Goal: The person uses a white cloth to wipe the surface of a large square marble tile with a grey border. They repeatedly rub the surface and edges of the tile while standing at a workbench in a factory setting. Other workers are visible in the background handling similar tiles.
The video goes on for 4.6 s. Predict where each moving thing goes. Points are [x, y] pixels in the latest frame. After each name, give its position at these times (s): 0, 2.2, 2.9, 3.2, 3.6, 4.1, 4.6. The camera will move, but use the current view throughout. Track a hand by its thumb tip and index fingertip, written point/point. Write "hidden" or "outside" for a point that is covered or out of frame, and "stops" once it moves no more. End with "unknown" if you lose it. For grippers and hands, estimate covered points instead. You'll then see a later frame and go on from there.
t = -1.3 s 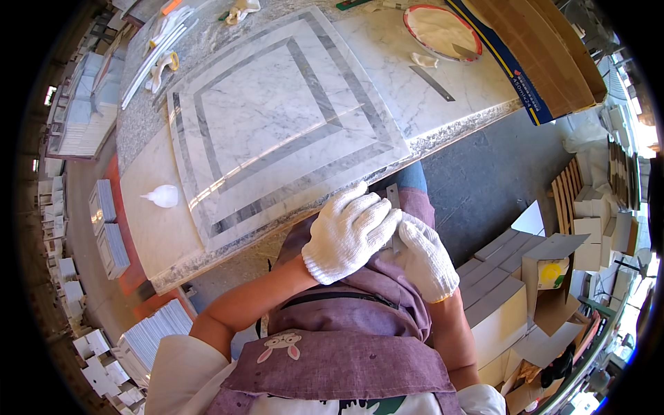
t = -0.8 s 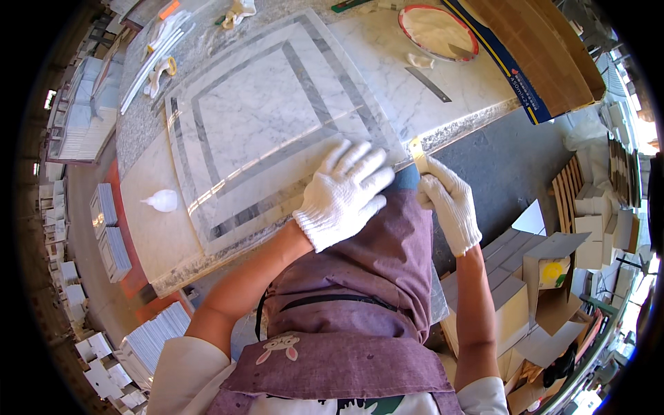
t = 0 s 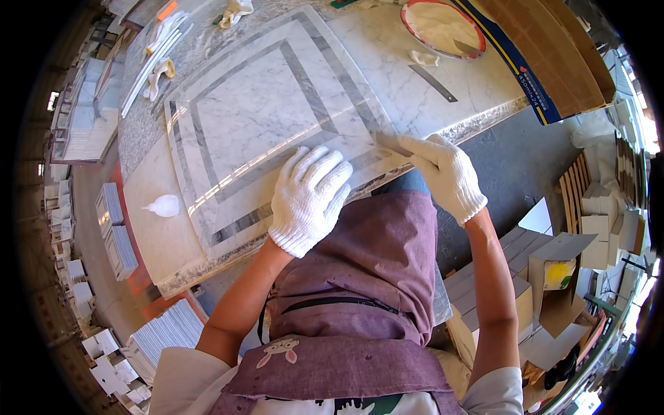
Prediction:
square marble tile with grey border: [270, 124] [270, 124] [263, 124] [261, 127] [262, 125] [263, 121] [258, 115]
metal scraper blade: [393, 144] hidden hidden [373, 233] [359, 219] [381, 182] [380, 200]
right hand: [419, 158]/[405, 141] [459, 247]/[449, 218] [380, 250]/[373, 241] [374, 230]/[368, 225] [369, 217]/[365, 208] [394, 188]/[396, 180] [391, 227]/[390, 218]

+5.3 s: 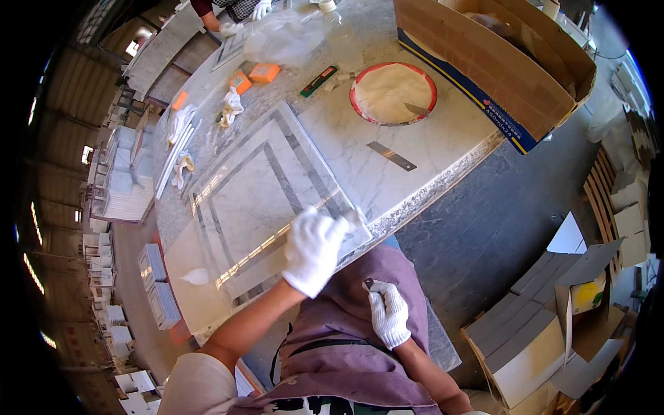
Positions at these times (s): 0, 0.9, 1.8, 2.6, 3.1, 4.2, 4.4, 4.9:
metal scraper blade: [369, 284] [378, 278] [384, 272] stops
small white cloth scrap: [356, 218] [344, 132] stops
left hand: [342, 233]/[343, 227] [342, 174]/[345, 153] [315, 397]/[314, 397] [314, 395]/[313, 395] [308, 398]/[307, 396] [313, 393]/[312, 392] [313, 394]/[312, 392] [311, 400]/[310, 398]
right hand: [372, 294]/[372, 290] [378, 289]/[378, 286] stops

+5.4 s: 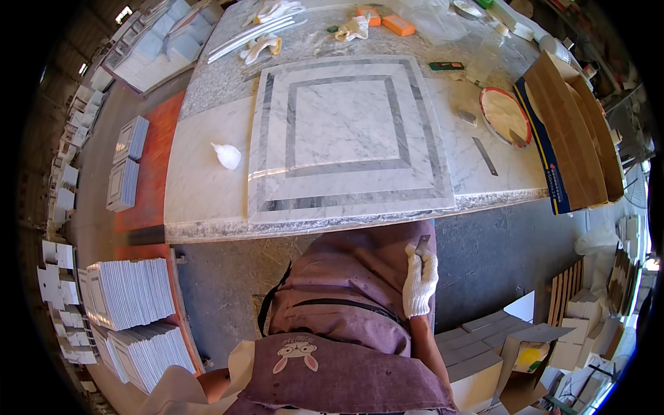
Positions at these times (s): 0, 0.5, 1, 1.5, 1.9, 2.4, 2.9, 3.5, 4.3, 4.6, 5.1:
left hand: [264, 355]/[261, 351] [267, 352]/[265, 348] [264, 352]/[262, 348] [262, 354]/[260, 350] [262, 355]/[260, 350] [262, 353]/[261, 348] [262, 353]/[261, 348] [263, 353]/[261, 347] [265, 350]/[264, 345] [266, 350]/[264, 344] [271, 346]/[270, 339]

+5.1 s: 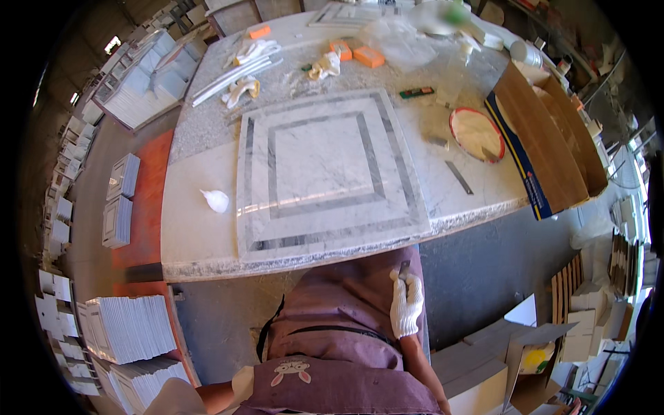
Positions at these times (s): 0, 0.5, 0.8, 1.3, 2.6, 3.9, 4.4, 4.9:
metal scraper blade: [404, 271] [437, 233] [428, 209] [431, 214] [432, 219] [411, 218] [454, 215] [333, 293]
left hand: [272, 375]/[271, 368] [277, 308]/[278, 305] [265, 262]/[261, 244] [262, 262]/[257, 243] [249, 242]/[242, 232] [417, 205]/[422, 172] [252, 263]/[244, 247] [322, 297]/[309, 277]
right hand: [400, 282]/[399, 279] [432, 246]/[433, 238] [428, 224]/[428, 218] [430, 228]/[429, 224] [436, 232]/[433, 235] [418, 225]/[419, 216] [442, 229]/[434, 229] [329, 296]/[320, 286]

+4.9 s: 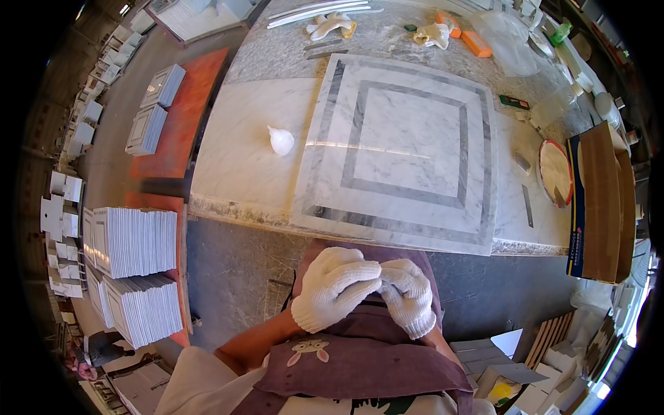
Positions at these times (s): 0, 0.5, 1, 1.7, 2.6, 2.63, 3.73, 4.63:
metal scraper blade: [385, 283] [399, 262] [454, 244] hidden hidden hidden hidden [479, 246]
small white squeeze bottle: [281, 141] [281, 141] [275, 141] [234, 116] [223, 122] stops
left hand: [377, 287]/[375, 267] [390, 308]/[402, 304] [294, 145]/[275, 136] [254, 118]/[232, 115] [335, 179]/[320, 163] [335, 178]/[319, 164] [327, 156]/[321, 144] [333, 168]/[320, 150]
right hand: [379, 284]/[375, 273] [410, 269]/[377, 268] [456, 252]/[432, 249] [446, 230]/[428, 225] [506, 215]/[502, 217] [506, 214]/[502, 216] [499, 226]/[496, 227] [469, 247]/[462, 254]

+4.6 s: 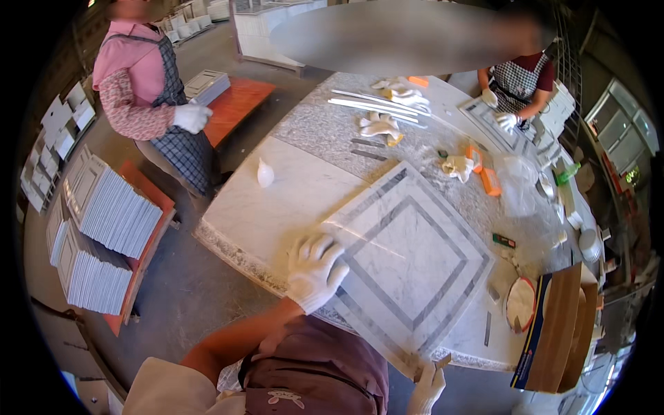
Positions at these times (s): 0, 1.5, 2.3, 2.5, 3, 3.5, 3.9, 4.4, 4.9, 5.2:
square marble tile with grey border: [407, 265] [413, 254] [413, 254] [414, 254] [413, 257] [405, 266] [405, 277] [395, 273] [401, 277] [401, 277]
metal scraper blade: [442, 362] hidden [490, 256] [490, 255] [490, 269] [475, 306] [457, 343] [436, 391] [416, 376] [423, 378]
left hand: [347, 267]/[343, 248] [352, 282]/[349, 263] [349, 282]/[347, 266] [350, 282]/[349, 266] [350, 274]/[347, 259] [346, 248]/[344, 239] [350, 231]/[348, 221] [359, 238]/[356, 217] outside [365, 379]/[384, 366]
right hand: [434, 361]/[425, 365] [502, 298]/[505, 298] [484, 260]/[484, 262] [485, 259]/[484, 263] [485, 275]/[486, 281] [469, 315]/[470, 318] [449, 350]/[447, 352] [432, 391]/[423, 385] [404, 380]/[407, 372] [411, 384]/[410, 378]

